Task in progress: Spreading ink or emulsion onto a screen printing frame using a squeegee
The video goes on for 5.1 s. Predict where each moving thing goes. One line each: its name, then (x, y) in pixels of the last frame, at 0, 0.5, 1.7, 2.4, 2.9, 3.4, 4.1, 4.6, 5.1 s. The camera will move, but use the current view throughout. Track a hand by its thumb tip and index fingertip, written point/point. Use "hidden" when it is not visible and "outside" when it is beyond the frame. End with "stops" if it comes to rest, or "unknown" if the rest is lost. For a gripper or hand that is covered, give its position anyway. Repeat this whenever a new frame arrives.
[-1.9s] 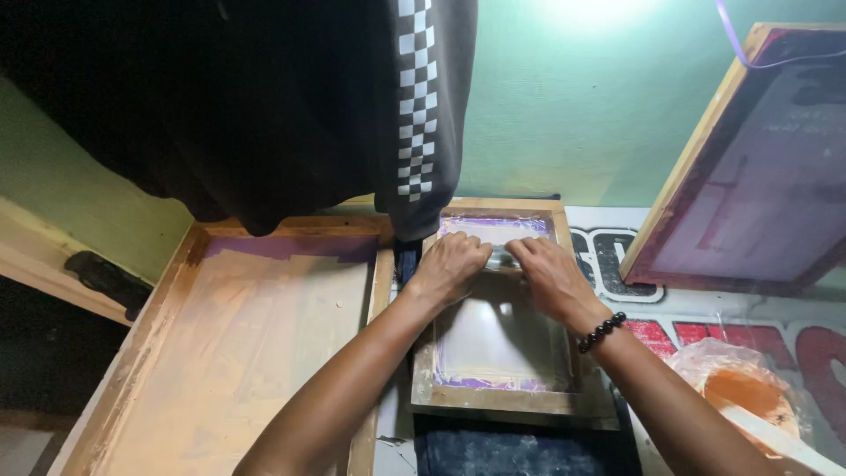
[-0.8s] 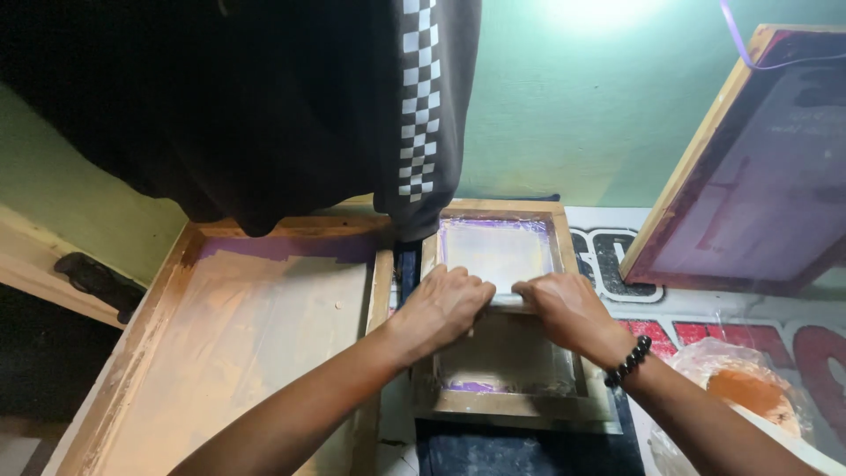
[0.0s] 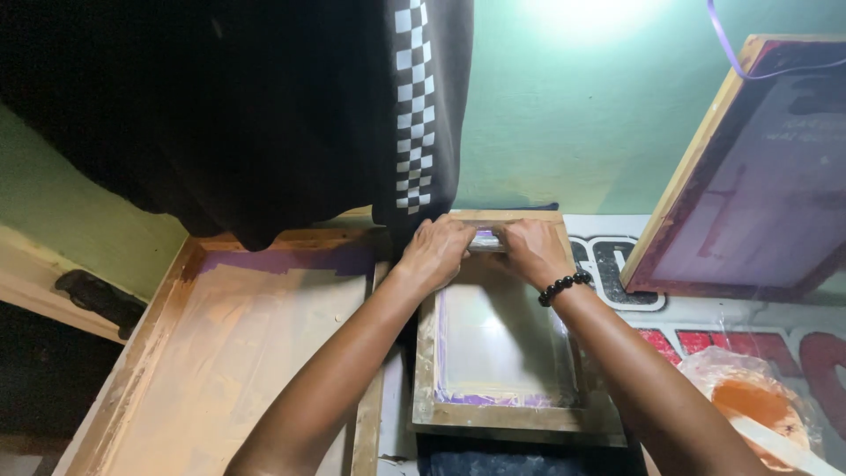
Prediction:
metal-handled squeegee: (485, 239) (506, 310) (507, 361) (499, 282) (492, 293) (500, 281) (482, 272) (493, 272) (484, 315)
left hand: (467, 252)/(468, 245) (475, 332)/(480, 312) (470, 387)/(474, 364) (468, 286)/(477, 280) (467, 308)/(466, 297) (474, 292)/(482, 280) (458, 287)/(457, 275) (465, 281)/(470, 267) (448, 323)/(457, 315)
right hand: (497, 259)/(506, 247) (525, 327)/(523, 307) (531, 368)/(539, 363) (527, 299)/(523, 284) (510, 296)/(523, 300) (525, 281)/(514, 276) (500, 279)/(513, 273) (510, 290)/(517, 272) (502, 330)/(509, 321)

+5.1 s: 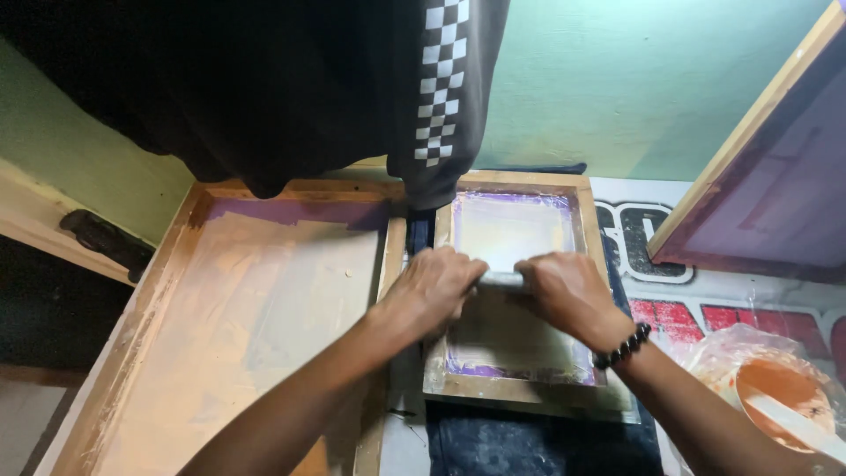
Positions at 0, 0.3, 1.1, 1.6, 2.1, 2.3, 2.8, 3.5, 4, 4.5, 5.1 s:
metal-handled squeegee: (501, 282) (511, 341) (522, 203) (508, 294) (519, 252) (522, 296) (517, 204) (531, 270) (525, 266) (505, 231) (526, 237)
left hand: (462, 289)/(472, 281) (475, 357)/(488, 337) (494, 212)/(497, 205) (475, 306)/(479, 293) (487, 268)/(493, 258) (482, 313)/(486, 301) (493, 212)/(496, 204) (492, 284)/(507, 269) (483, 278)/(498, 267) (482, 242)/(481, 234) (498, 249)/(503, 237)
right hand: (519, 298)/(526, 289) (538, 352)/(542, 343) (549, 224)/(550, 213) (529, 306)/(541, 304) (549, 257)/(537, 247) (559, 303)/(552, 304) (536, 222)/(550, 211) (548, 291)/(549, 267) (559, 288)/(555, 276) (528, 246)/(540, 243) (544, 254)/(549, 236)

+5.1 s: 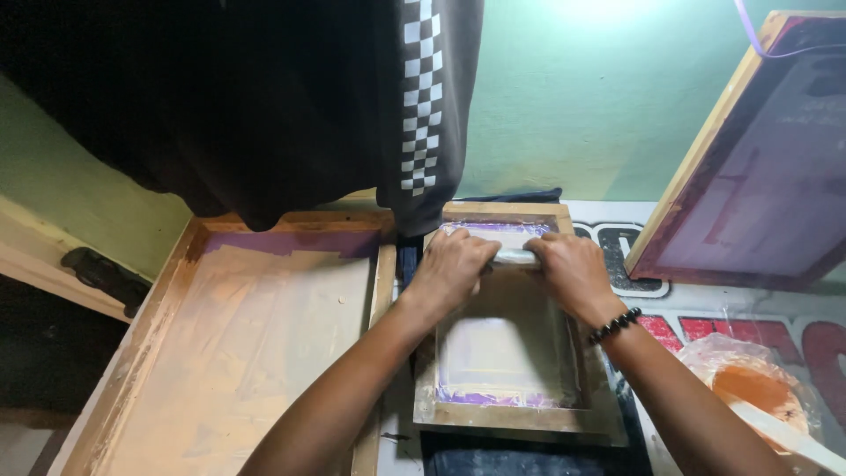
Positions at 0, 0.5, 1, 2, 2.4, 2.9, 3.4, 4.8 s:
metal-handled squeegee: (513, 258) (517, 369) (510, 221) (519, 356) (522, 268) (504, 263) (498, 234) (482, 293)
left hand: (487, 269)/(490, 258) (474, 391)/(485, 369) (487, 228)/(489, 218) (478, 367)/(485, 351) (488, 278)/(490, 265) (469, 274)/(481, 268) (470, 241)/(477, 230) (454, 303)/(455, 296)
right hand: (531, 273)/(535, 256) (545, 371)/(544, 370) (519, 248)/(537, 229) (547, 381)/(559, 366) (538, 289)/(553, 280) (528, 264)/(523, 263) (522, 252)/(526, 240) (511, 297)/(515, 306)

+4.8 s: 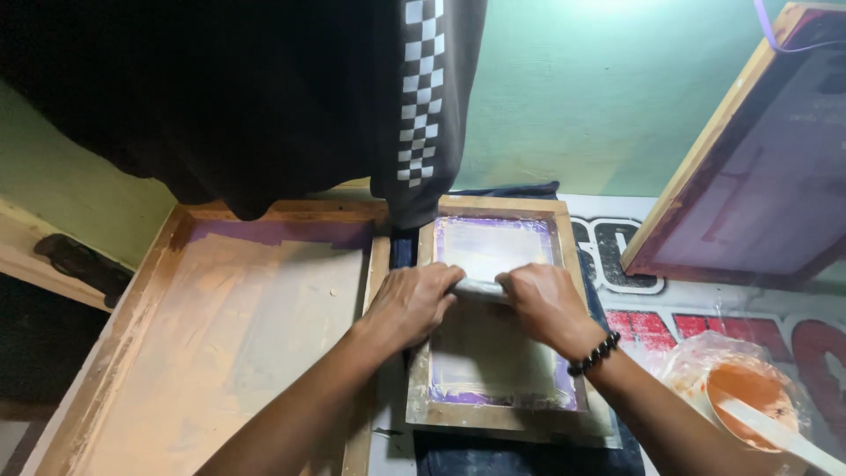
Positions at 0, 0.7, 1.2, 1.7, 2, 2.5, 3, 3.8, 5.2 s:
metal-handled squeegee: (480, 288) (499, 260) (496, 233) (490, 254) (501, 333) (493, 243) (481, 296) (501, 271) (501, 257)
left hand: (452, 298)/(453, 291) (473, 276)/(486, 259) (468, 242)/(470, 232) (470, 265)/(469, 255) (478, 348)/(477, 335) (472, 252)/(473, 236) (458, 309)/(460, 292) (479, 288)/(489, 268) (476, 273)/(476, 261)
right hand: (509, 292)/(513, 301) (525, 266)/(518, 258) (526, 251)/(524, 238) (516, 260)/(526, 264) (519, 332)/(538, 343) (511, 265)/(522, 250) (507, 315)/(517, 306) (529, 277)/(516, 262) (537, 272)/(535, 267)

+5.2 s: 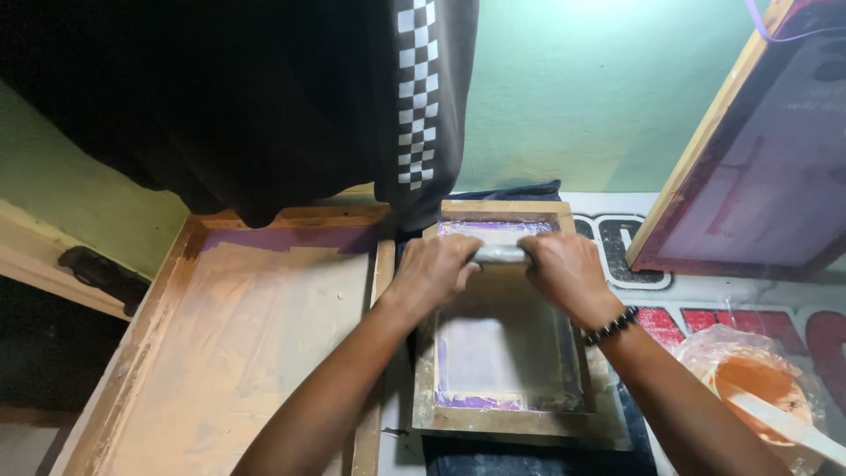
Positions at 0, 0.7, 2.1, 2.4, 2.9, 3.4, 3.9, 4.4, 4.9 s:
metal-handled squeegee: (500, 254) (491, 268) (486, 231) (485, 259) (506, 367) (488, 289) (487, 230) (500, 354) (493, 281)
left hand: (475, 271)/(475, 259) (468, 279)/(469, 268) (463, 245)/(465, 233) (461, 269)/(463, 259) (476, 382)/(479, 368) (462, 316)/(462, 302) (463, 241)/(465, 231) (465, 363)/(469, 354) (466, 298)/(466, 288)
right hand: (537, 267)/(534, 263) (519, 275)/(528, 275) (514, 247)/(519, 239) (509, 260)/(521, 265) (541, 372)/(546, 371) (517, 296)/(510, 288) (503, 252)/(513, 235) (526, 347)/(540, 359) (523, 288)/(514, 279)

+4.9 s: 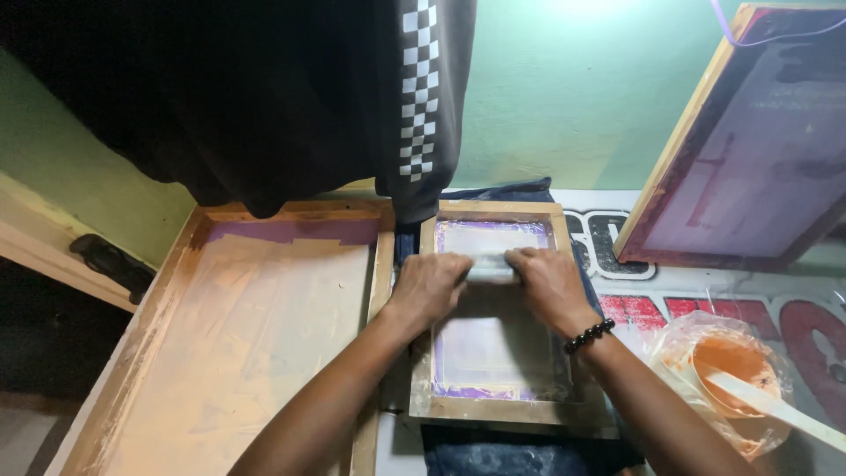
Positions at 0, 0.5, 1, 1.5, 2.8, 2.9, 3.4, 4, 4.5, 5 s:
metal-handled squeegee: (489, 268) (486, 232) (489, 309) (493, 264) (501, 325) (501, 280) (491, 264) (493, 314) (487, 273) (486, 237)
left hand: (464, 283)/(464, 275) (460, 245)/(464, 231) (465, 316)/(463, 312) (469, 280)/(478, 261) (473, 336)/(477, 322) (471, 296)/(481, 279) (462, 269)/(467, 255) (462, 314)/(463, 317) (459, 291)/(463, 280) (458, 248)/(461, 234)
right hand: (518, 275)/(509, 268) (517, 251)/(520, 242) (512, 305)/(522, 317) (518, 282)/(512, 260) (509, 342)/(531, 333) (523, 291)/(519, 274) (524, 283)/(522, 273) (515, 322)/(527, 325) (515, 279)/(511, 274) (517, 259)/(521, 246)

